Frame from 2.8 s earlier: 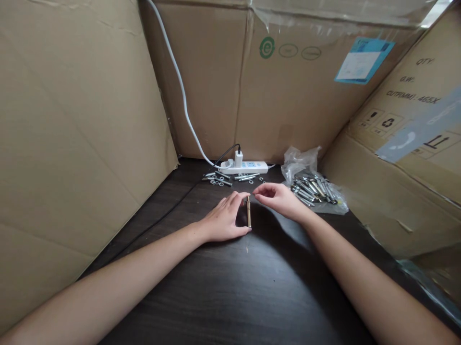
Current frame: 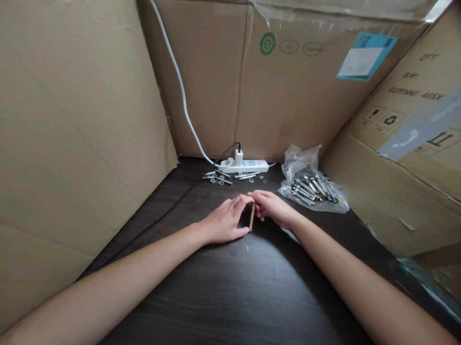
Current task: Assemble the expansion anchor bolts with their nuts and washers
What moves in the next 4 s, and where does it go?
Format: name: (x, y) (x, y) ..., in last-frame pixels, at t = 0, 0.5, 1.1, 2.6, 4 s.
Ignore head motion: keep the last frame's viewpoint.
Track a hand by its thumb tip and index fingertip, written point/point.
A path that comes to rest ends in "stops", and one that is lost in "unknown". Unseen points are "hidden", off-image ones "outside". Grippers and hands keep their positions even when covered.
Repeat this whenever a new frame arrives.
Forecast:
brass-colored expansion anchor bolt: (252, 216) (250, 218) (249, 216) (247, 208) (250, 205)
left hand: (249, 230)/(257, 205) (247, 232)/(253, 199) (246, 231)/(253, 197) (244, 220)/(248, 189) (245, 207)/(252, 202)
right hand: (248, 194)/(254, 204) (242, 201)/(252, 205) (245, 200)/(247, 203) (243, 197)/(241, 198) (248, 207)/(242, 207)

